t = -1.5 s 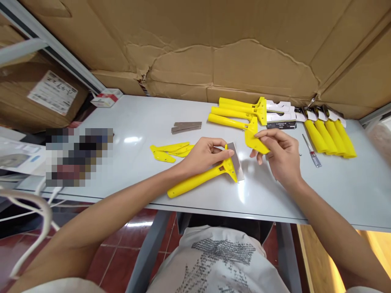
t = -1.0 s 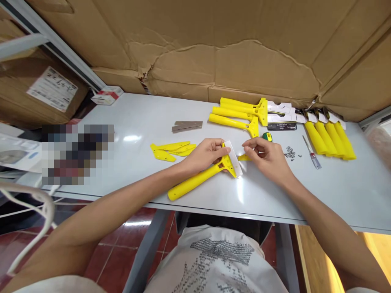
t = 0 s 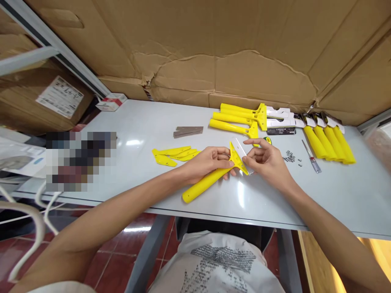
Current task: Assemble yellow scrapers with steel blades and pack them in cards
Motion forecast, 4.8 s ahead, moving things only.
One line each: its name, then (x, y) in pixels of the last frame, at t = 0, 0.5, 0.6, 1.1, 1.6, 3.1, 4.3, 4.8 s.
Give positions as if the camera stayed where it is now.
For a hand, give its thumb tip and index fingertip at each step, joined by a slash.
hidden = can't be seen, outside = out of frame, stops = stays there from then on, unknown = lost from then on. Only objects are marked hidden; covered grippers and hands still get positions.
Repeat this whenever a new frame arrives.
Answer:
yellow scraper handle: (213, 178) (213, 180) (213, 180) (211, 178) (205, 179) (207, 182) stops
steel scraper blade: (243, 155) (241, 155) (241, 155) (241, 156) (233, 154) (234, 156) (231, 153) (231, 153)
yellow clamp plate: hidden hidden hidden (253, 161) (252, 161) (250, 175) (248, 181) (247, 181)
left hand: (240, 164)/(238, 162) (241, 165)/(239, 162) (241, 166)/(239, 161) (242, 162)/(238, 160) (242, 159)/(233, 158) (244, 161)/(234, 162) (242, 153)/(230, 165) (238, 157)/(230, 163)
right hand: (241, 160)/(242, 146) (241, 159)/(239, 151) (240, 159)/(239, 151) (251, 151)/(248, 152) (250, 164)/(245, 157) (237, 164)/(241, 169) (236, 166)/(244, 177) (235, 166)/(240, 174)

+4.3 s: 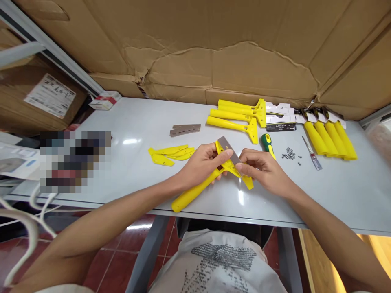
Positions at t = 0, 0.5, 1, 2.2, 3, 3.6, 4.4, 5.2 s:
yellow scraper handle: (205, 184) (206, 183) (205, 182) (197, 193) (200, 186) (206, 178) (205, 178) (198, 171)
steel scraper blade: (230, 151) (229, 151) (231, 152) (230, 151) (241, 154) (242, 156) (240, 152) (234, 143)
yellow clamp plate: (247, 180) (246, 179) (253, 149) (236, 165) (236, 160) (236, 159) (234, 154) (228, 144)
left hand: (240, 151)/(229, 163) (236, 155)/(228, 161) (232, 154)/(228, 160) (239, 170)/(235, 170) (241, 166)/(232, 173) (241, 165)/(234, 173) (238, 163)/(230, 170) (235, 158)/(226, 160)
right hand: (234, 165)/(243, 175) (234, 165)/(239, 172) (253, 151)/(259, 134) (234, 169)/(235, 165) (234, 165)/(241, 162) (234, 171)/(240, 162) (234, 173)/(239, 160) (301, 154)/(303, 153)

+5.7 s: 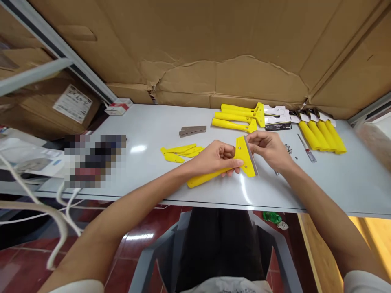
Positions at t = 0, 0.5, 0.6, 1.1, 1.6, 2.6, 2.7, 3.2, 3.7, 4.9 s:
steel scraper blade: (251, 155) (250, 159) (250, 159) (247, 156) (246, 158) (246, 155) (247, 155) (245, 155) (247, 158) (249, 166)
left hand: (247, 168)/(241, 169) (248, 168)/(242, 171) (247, 168)/(241, 171) (243, 163)/(236, 170) (245, 157)/(234, 152) (248, 158)/(238, 154) (248, 158)/(239, 153) (247, 157)/(240, 153) (243, 158)/(242, 158) (244, 163)/(242, 161)
right hand: (242, 148)/(243, 144) (241, 153)/(240, 152) (241, 155)/(240, 152) (246, 144)/(237, 138) (239, 152)/(243, 136) (291, 146)/(287, 145) (291, 146)/(287, 146) (285, 144)/(287, 145) (247, 151)/(246, 150) (242, 157)/(241, 155)

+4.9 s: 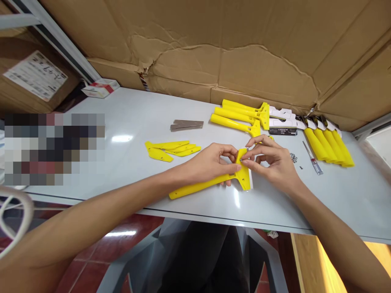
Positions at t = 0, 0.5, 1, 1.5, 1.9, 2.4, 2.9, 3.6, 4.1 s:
yellow scraper handle: (208, 184) (208, 184) (212, 183) (211, 183) (221, 180) (225, 171) (198, 151) (199, 138) (201, 140)
steel scraper blade: (250, 174) (251, 172) (251, 171) (251, 171) (252, 171) (252, 171) (249, 164) (244, 157) (244, 161)
yellow clamp plate: (243, 170) (244, 169) (245, 170) (244, 168) (245, 169) (246, 169) (249, 159) (242, 158) (240, 161)
green and yellow screwdriver: (271, 142) (271, 142) (271, 142) (271, 142) (271, 142) (271, 142) (271, 142) (271, 142) (281, 145)
left hand: (245, 170)/(243, 167) (246, 168)/(243, 166) (247, 171)/(241, 167) (246, 170)/(241, 169) (247, 171)/(240, 172) (244, 169)/(233, 178) (244, 162)/(239, 160) (234, 153)/(231, 156) (237, 165)/(227, 161)
right hand: (243, 163)/(242, 160) (240, 162)/(240, 147) (242, 168)/(249, 161) (240, 165)/(247, 162) (241, 165)/(247, 161) (241, 164)/(250, 161) (252, 161)/(251, 160) (276, 134)/(279, 126) (277, 130)/(274, 121)

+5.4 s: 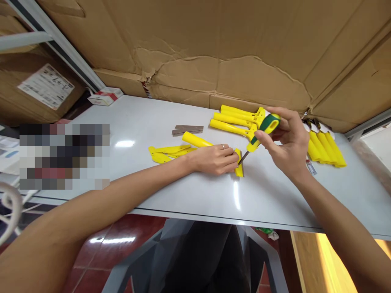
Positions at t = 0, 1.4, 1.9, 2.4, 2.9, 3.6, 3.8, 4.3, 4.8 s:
green and yellow screwdriver: (258, 139) hidden (260, 142) (256, 141) (258, 146) (260, 140) (264, 143) (255, 146) (252, 141)

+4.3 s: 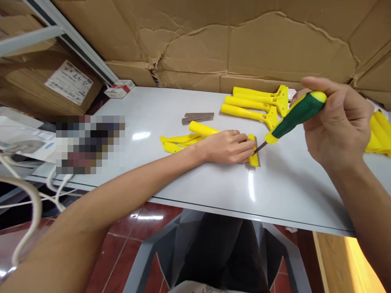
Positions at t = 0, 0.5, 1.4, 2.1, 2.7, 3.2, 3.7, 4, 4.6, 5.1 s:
yellow scraper handle: (211, 132) (210, 131) (211, 133) (208, 134) (209, 135) (210, 136) (211, 138) (211, 140) (211, 141) (213, 138)
yellow clamp plate: (253, 151) (253, 151) (253, 152) (253, 151) (254, 152) (257, 153) (257, 157) (256, 159) (258, 158) (258, 156)
green and yellow screwdriver: (287, 124) (283, 118) (286, 125) (279, 122) (283, 122) (297, 117) (285, 118) (285, 115) (339, 130) (334, 138)
left hand: (253, 159)/(243, 151) (254, 158)/(243, 153) (255, 159)/(244, 152) (254, 158)/(247, 150) (254, 156)/(246, 151) (255, 155)/(247, 153) (252, 156)/(246, 157) stops
right hand: (324, 102)/(311, 82) (311, 105)/(307, 81) (299, 114)/(302, 89) (285, 118)/(293, 88) (284, 127)/(291, 95) (296, 119)/(322, 76) (284, 118)/(305, 81) (285, 118)/(300, 76) (323, 144)/(337, 137) (328, 152)/(336, 148)

